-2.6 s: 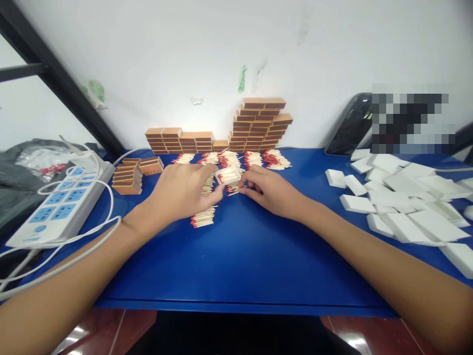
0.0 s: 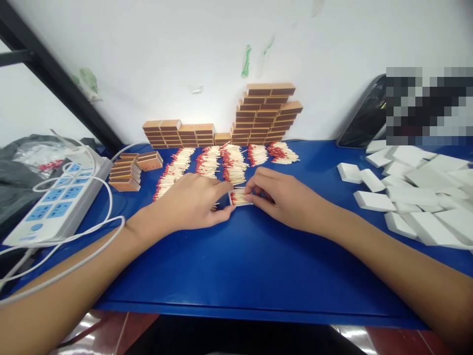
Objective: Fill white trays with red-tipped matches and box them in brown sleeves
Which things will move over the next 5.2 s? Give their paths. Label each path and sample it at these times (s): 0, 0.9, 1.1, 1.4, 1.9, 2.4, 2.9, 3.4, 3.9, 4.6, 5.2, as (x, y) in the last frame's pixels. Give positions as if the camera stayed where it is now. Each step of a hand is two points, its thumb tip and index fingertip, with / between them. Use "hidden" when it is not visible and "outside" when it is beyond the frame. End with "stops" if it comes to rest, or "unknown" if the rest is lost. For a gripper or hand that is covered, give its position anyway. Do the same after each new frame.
white tray of matches: (241, 197) (241, 201) (241, 202) (241, 203) (243, 209) (243, 210) (241, 205) (241, 205) (241, 206) (242, 208) (242, 210)
left hand: (230, 205)/(228, 193) (228, 208)/(226, 198) (228, 209)/(224, 201) (228, 209)/(225, 200) (228, 217)/(230, 207) (228, 217)/(229, 206) (227, 213)/(227, 203) (226, 212)/(227, 201) (227, 213)/(227, 202) (226, 216)/(224, 208) (227, 218)/(229, 208)
right hand: (250, 195)/(249, 197) (246, 197)/(251, 200) (244, 200)/(252, 204) (242, 200)/(249, 205) (248, 190)/(250, 191) (246, 188)/(243, 189) (248, 190)/(250, 188) (250, 188)/(252, 192) (248, 192)/(250, 193) (249, 194)/(253, 198) (252, 188)/(255, 192)

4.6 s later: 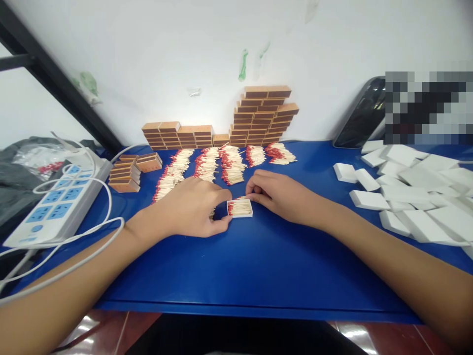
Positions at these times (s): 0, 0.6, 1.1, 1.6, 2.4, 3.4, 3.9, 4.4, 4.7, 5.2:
right hand: (247, 195)/(252, 198) (250, 188)/(253, 192) (247, 194)/(253, 199) (244, 200)/(248, 205) (245, 202)/(249, 205) (247, 189)/(246, 189) (249, 189)/(252, 193) (247, 197)/(248, 200) (246, 188)/(242, 186) (245, 189)/(240, 187)

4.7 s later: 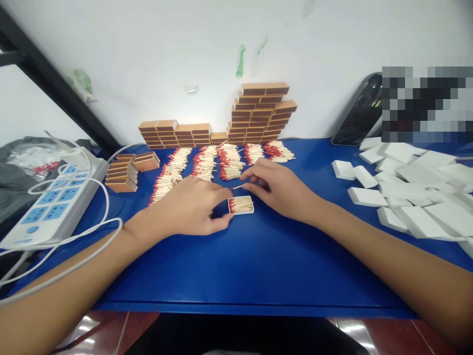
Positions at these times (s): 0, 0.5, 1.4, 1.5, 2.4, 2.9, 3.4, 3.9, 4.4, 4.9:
pinch of red-tipped matches: hidden (236, 184) (239, 186) (240, 192) (240, 200) hidden hidden hidden hidden hidden
red-tipped match: hidden hidden hidden (236, 185) (236, 185) (236, 185) (235, 185) (239, 189) (239, 193) (239, 194)
right hand: (244, 186)/(241, 184) (244, 187)/(238, 185) (250, 184)/(254, 188) (248, 189)/(253, 193) (245, 199)/(251, 201) (238, 198)/(243, 198) (242, 186)/(241, 185) (246, 187)/(250, 191) (244, 194)/(244, 196) (247, 194)/(249, 198)

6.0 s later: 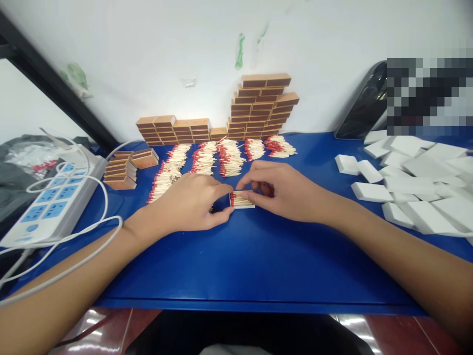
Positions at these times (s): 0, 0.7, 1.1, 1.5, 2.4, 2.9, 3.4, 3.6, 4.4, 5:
white tray of matches: (242, 200) (242, 200) (242, 201) (241, 201) (242, 205) (241, 201) (240, 194) (239, 194) (247, 162) (251, 155)
brown matchbox sleeve: (146, 160) (146, 160) (146, 160) (146, 160) (146, 160) (146, 160) (148, 157) (148, 156) (214, 155) (220, 153)
left hand: (229, 206)/(225, 201) (229, 207)/(230, 197) (230, 207)/(231, 196) (233, 209)/(226, 198) (230, 212)/(228, 200) (235, 211)/(227, 197) (147, 155)/(148, 157) (145, 160)/(148, 159) (217, 150)/(216, 143) (225, 164)/(221, 146)
right hand: (244, 195)/(239, 195) (244, 194)/(241, 193) (246, 191)/(239, 196) (246, 196)/(241, 200) (324, 148)/(334, 146) (261, 185)/(260, 172) (246, 204)/(247, 195) (245, 205)/(246, 194) (251, 176)/(255, 162) (251, 165)/(258, 150)

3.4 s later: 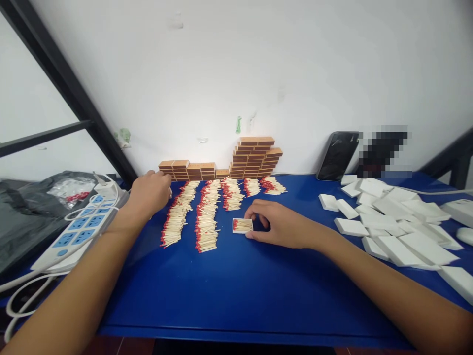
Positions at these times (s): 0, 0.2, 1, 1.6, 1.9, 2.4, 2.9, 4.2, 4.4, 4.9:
white tray of matches: (242, 226) (242, 225) (248, 199) (251, 194) (253, 192) (248, 196) hidden hidden hidden hidden
brown matchbox sleeve: (166, 191) (166, 190) (223, 193) (227, 192) (229, 193) (228, 194) (238, 209) (205, 161) (194, 161) (199, 161)
left hand: (167, 190)/(166, 190) (163, 193)/(165, 192) (225, 191)/(224, 184) (231, 201)/(227, 186) (233, 204)/(229, 188) (232, 207)/(229, 188) (242, 219)/(239, 196) (202, 171)/(201, 162) (190, 165)/(187, 164) (196, 169)/(201, 164)
right hand: (248, 235)/(249, 226) (247, 236)/(248, 226) (251, 211)/(254, 199) (250, 202)/(256, 191) (250, 196)/(257, 190) (245, 205)/(247, 194) (239, 219)/(228, 201) (247, 206)/(242, 188) (247, 206)/(241, 192) (247, 208)/(240, 195)

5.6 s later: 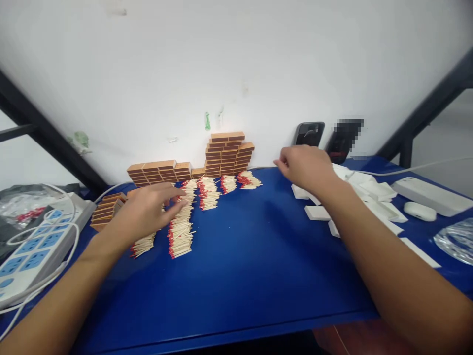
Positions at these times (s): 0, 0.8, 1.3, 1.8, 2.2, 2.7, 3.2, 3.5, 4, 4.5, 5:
empty white tray: (299, 191) (224, 227) (222, 237) (221, 229) (214, 220) stops
small bunch of red-tipped matches: hidden hidden (212, 209) (217, 209) (218, 204) (210, 209) (211, 212) (210, 212) (212, 213) (230, 206) (227, 207)
left hand: (184, 201)/(185, 198) (219, 239)/(218, 219) (223, 246)/(220, 232) (217, 238)/(212, 227) (213, 229)/(203, 221) (211, 216)/(209, 218) (211, 218)/(208, 217) (211, 217)/(208, 218) (212, 215)/(211, 205) (215, 240)/(213, 221) (216, 236)/(212, 227)
right hand: (278, 165)/(284, 169) (230, 234)/(230, 223) (215, 211)/(217, 210) (227, 205)/(228, 208) (225, 201)/(227, 207) (213, 210)/(217, 221) (216, 211)/(219, 219) (216, 214)/(219, 221) (217, 218)/(218, 222) (235, 204)/(241, 208) (235, 205)/(237, 209)

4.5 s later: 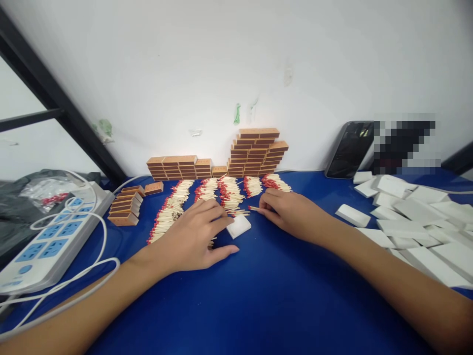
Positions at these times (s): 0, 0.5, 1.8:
small bunch of red-tipped matches: (253, 209) (251, 210) (239, 227)
left hand: (238, 248)/(236, 225) (239, 244)/(234, 232) (231, 240)/(237, 204)
right hand: (260, 208)/(266, 213) (261, 209)/(262, 214) (247, 226)/(247, 230)

